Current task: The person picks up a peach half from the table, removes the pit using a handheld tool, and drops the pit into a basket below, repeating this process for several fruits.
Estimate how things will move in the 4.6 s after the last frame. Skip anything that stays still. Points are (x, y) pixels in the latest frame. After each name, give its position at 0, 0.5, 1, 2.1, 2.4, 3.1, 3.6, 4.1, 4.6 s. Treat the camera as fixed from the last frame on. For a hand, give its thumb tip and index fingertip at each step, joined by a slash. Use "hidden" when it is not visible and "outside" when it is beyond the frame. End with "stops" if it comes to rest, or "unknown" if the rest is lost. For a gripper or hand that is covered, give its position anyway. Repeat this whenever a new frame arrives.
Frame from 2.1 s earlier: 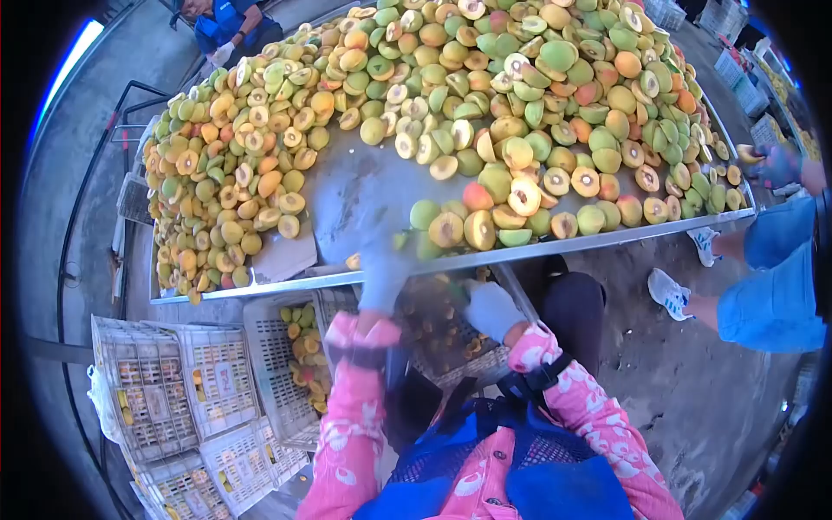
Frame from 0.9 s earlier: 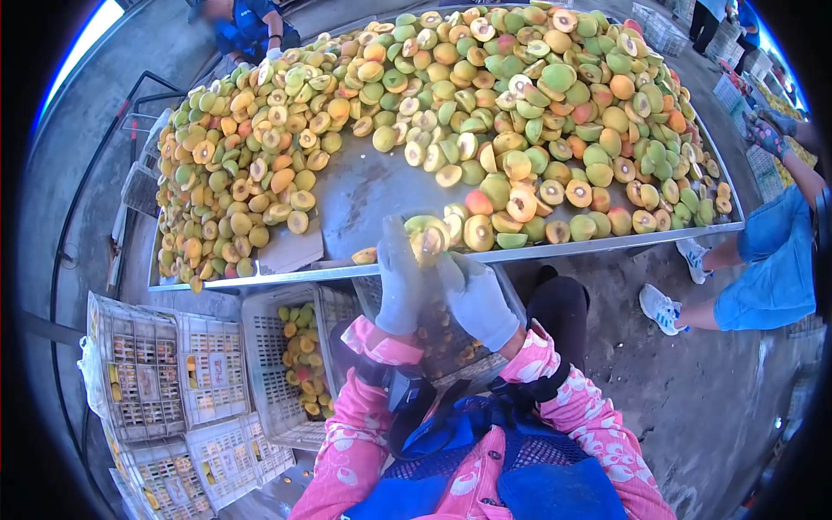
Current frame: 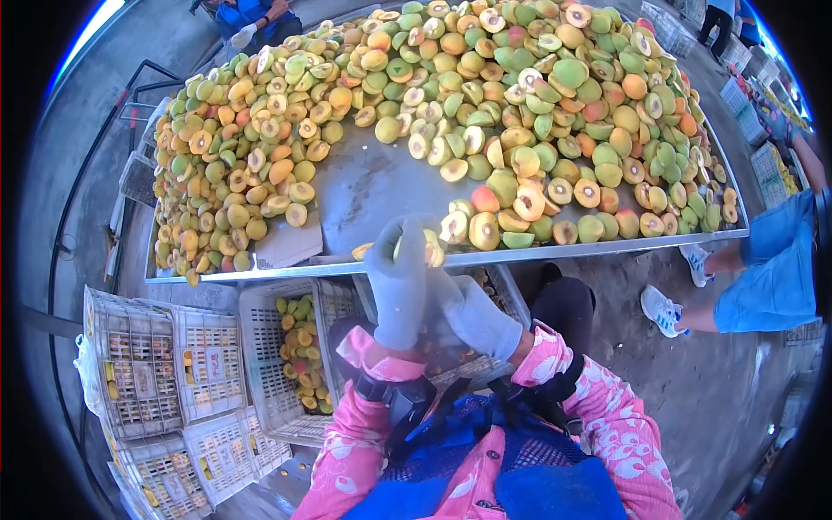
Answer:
green-handled pitting tool: (440, 273) (444, 302) (427, 306) (462, 289) (445, 299) (454, 321) (452, 300) (463, 256) (455, 280)
yellow-green peach half: (426, 248) (442, 255) (361, 282) hidden hidden hidden hidden hidden hidden
yellow peach half: (454, 227) (454, 227) (454, 227) (430, 249) (434, 285) (452, 288) (287, 313) hidden hidden
pale yellow-green peach half: (460, 209) (460, 209) (460, 209) (460, 209) (460, 209) (460, 209) (460, 209) (445, 223) (448, 266)
left hand: (414, 226)/(428, 222) (425, 225)/(453, 232) (360, 268)/(354, 260) (428, 236)/(430, 230) (420, 264)/(434, 259) (441, 263)/(454, 265) (339, 252)/(318, 242) (448, 214)/(446, 203) (448, 251)/(453, 235)
right hand: (432, 274)/(427, 300) (444, 274)/(442, 327) (434, 313)/(442, 338) (456, 299)/(454, 308) (447, 306)/(448, 314) (458, 299)/(456, 344) (457, 305)/(456, 332) (467, 263)/(462, 282) (457, 290)/(448, 302)

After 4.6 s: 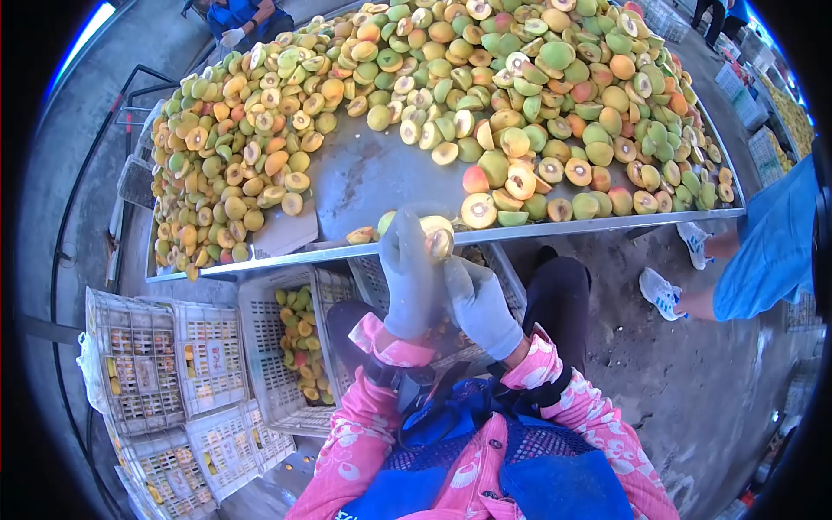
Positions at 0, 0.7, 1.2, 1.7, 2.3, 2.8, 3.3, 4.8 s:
green-handled pitting tool: (445, 255) (456, 288) (458, 289) (462, 274) (451, 251) (436, 279) (453, 263) hidden
red-orange peach half: (476, 179) (476, 179) (476, 179) (475, 174) (441, 227) (433, 251) (443, 244) (465, 236)
left hand: (435, 224)/(439, 209) (439, 214)/(458, 232) (422, 232)/(439, 239) (467, 183)/(449, 169) (442, 227)/(443, 215) (431, 240)/(440, 230) (434, 230)/(444, 216) (450, 206)/(464, 202)
right hand: (447, 264)/(438, 278) (460, 259)/(451, 311) (467, 269)/(465, 315) (461, 281)/(468, 276) (452, 263)/(447, 286) (448, 287)/(442, 303) (453, 273)/(449, 276) (473, 253)/(456, 291)

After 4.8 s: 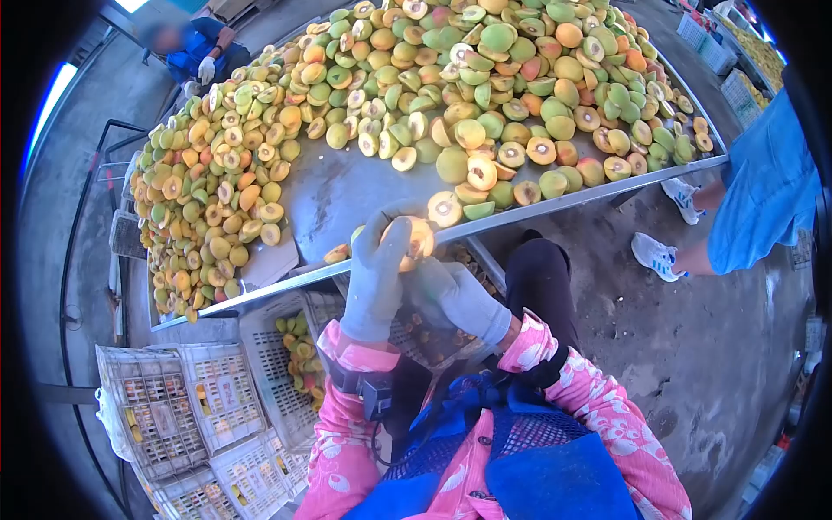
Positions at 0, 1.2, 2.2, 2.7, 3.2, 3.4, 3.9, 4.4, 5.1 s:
green-handled pitting tool: hidden (390, 318) (422, 314) (424, 307) (430, 290) (437, 288) (448, 228) (416, 250) (434, 299)
red-orange peach half: (411, 242) (384, 279) (410, 281) (417, 273) hidden hidden hidden hidden hidden
yellow peach half: (404, 159) (404, 159) (404, 159) (404, 159) (404, 159) (404, 159) (403, 169) (408, 232) hidden
left hand: (394, 215)/(412, 207) (354, 259)/(383, 254) (394, 265)/(416, 263) (400, 257)/(422, 256) (271, 310)/(258, 307) (334, 238)/(321, 222) (406, 158)/(400, 162) (388, 216)/(399, 208) (328, 258)/(310, 252)
right hand: (428, 256)/(421, 296) (398, 314)/(411, 341) (419, 295)/(431, 340) (427, 286)/(444, 330) (428, 299)/(446, 298) (429, 297)/(444, 294) (450, 233)/(451, 232) (416, 255)/(415, 279) (429, 299)/(439, 308)

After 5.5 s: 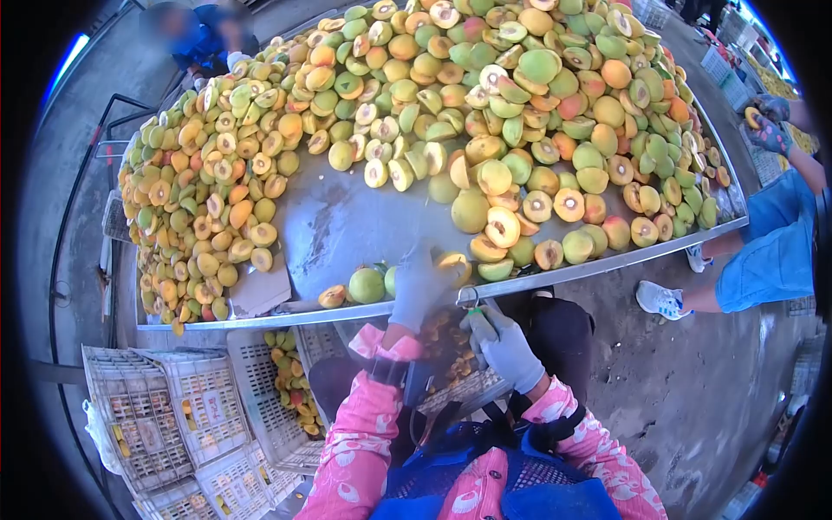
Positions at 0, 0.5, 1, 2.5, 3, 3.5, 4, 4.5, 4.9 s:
green-handled pitting tool: (472, 309) (420, 316) (413, 335) (434, 392) (405, 396) (354, 394) (391, 429) (385, 423) (414, 336)
large yellow peach half: (452, 269) (408, 294) (388, 339) (420, 350) (398, 363) (327, 398) (365, 400) (375, 374) (266, 387)
left hand: (454, 262)/(435, 244) (404, 290)/(392, 269) (390, 322)/(392, 300) (406, 323)/(418, 302) (366, 331)/(409, 320) (300, 384)/(324, 346) (343, 366)/(382, 356) (342, 339)/(389, 336) (246, 385)/(260, 373)
right hand: (470, 324)/(465, 325) (422, 328)/(424, 332) (409, 350)/(405, 351) (427, 353)/(434, 418) (396, 379)/(403, 418) (361, 402)/(367, 404) (377, 404)/(404, 447) (379, 428)/(398, 428) (416, 349)/(431, 333)

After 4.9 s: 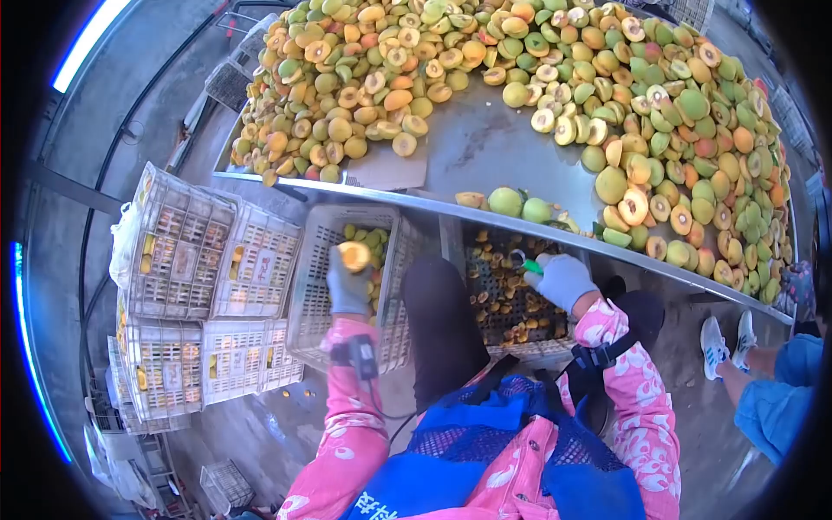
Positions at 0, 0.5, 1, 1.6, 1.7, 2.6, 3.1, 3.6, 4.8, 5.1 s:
green-handled pitting tool: (529, 264) (659, 211) (662, 171) (638, 166) (622, 174) (684, 222) (596, 212) (580, 204) (583, 214) (570, 233)
orange-yellow peach half: hidden hidden hidden hidden hidden (627, 138) (588, 178) (594, 174) (554, 202) (571, 211)
left hand: (332, 246)/(350, 243) (457, 154)/(463, 149) (606, 87)/(604, 63) (579, 135)/(575, 111) (569, 152)/(563, 129) (638, 148)/(625, 130) (598, 177)/(594, 154) (599, 180)/(595, 149) (556, 204)/(555, 181) (559, 177)/(577, 178)
right hand: (527, 275)/(542, 268) (652, 217)/(658, 208) (658, 176)/(662, 165) (635, 172)/(637, 155) (625, 182)/(622, 164) (678, 222)/(681, 208) (590, 220)/(590, 219) (573, 218)/(566, 218) (579, 228)/(566, 240) (572, 242)/(562, 245)

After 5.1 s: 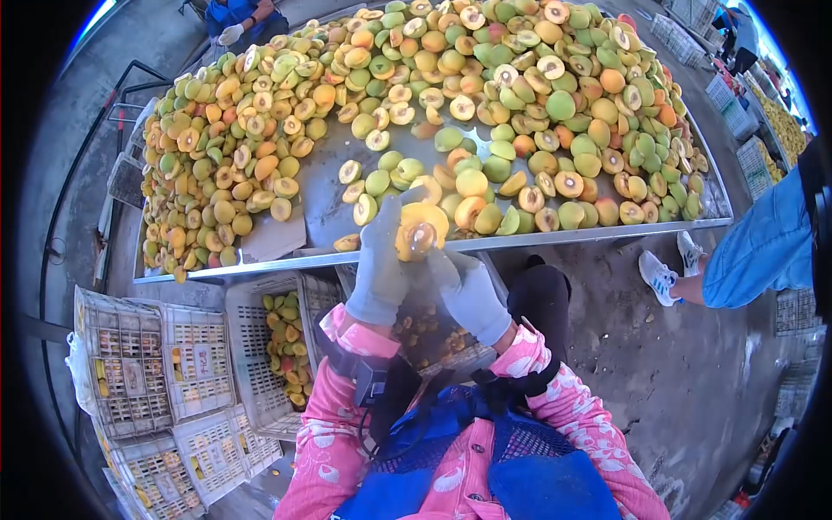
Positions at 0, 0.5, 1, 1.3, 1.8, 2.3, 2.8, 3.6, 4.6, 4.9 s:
green-handled pitting tool: (429, 250) (426, 252) (424, 287) (427, 280) (436, 281) (418, 304) (443, 281) (416, 263) (417, 292) (418, 301)
orange-yellow peach half: (421, 230) (422, 232) (425, 249) (430, 239) (439, 240) (399, 258) hidden hidden hidden hidden
pale green peach half: (365, 209) (365, 209) (365, 209) (365, 209) (365, 209) (365, 209) (365, 209) (405, 242) (385, 255) (403, 252)
left hand: (396, 204)/(421, 196) (403, 209)/(417, 201) (421, 213)/(437, 225) (414, 205)/(435, 213) (415, 205)/(436, 217) (376, 245)/(389, 242) (355, 212)/(331, 203) (393, 226)/(397, 220) (376, 248)/(374, 217) (382, 239)/(385, 234)
right hand: (432, 258)/(427, 263) (431, 257)/(413, 276) (433, 261)/(420, 317) (437, 250)/(421, 304) (445, 256)/(438, 314) (420, 294)/(419, 327) (439, 290)/(452, 285) (418, 270)/(419, 261) (411, 268)/(406, 290) (417, 266)/(423, 321)

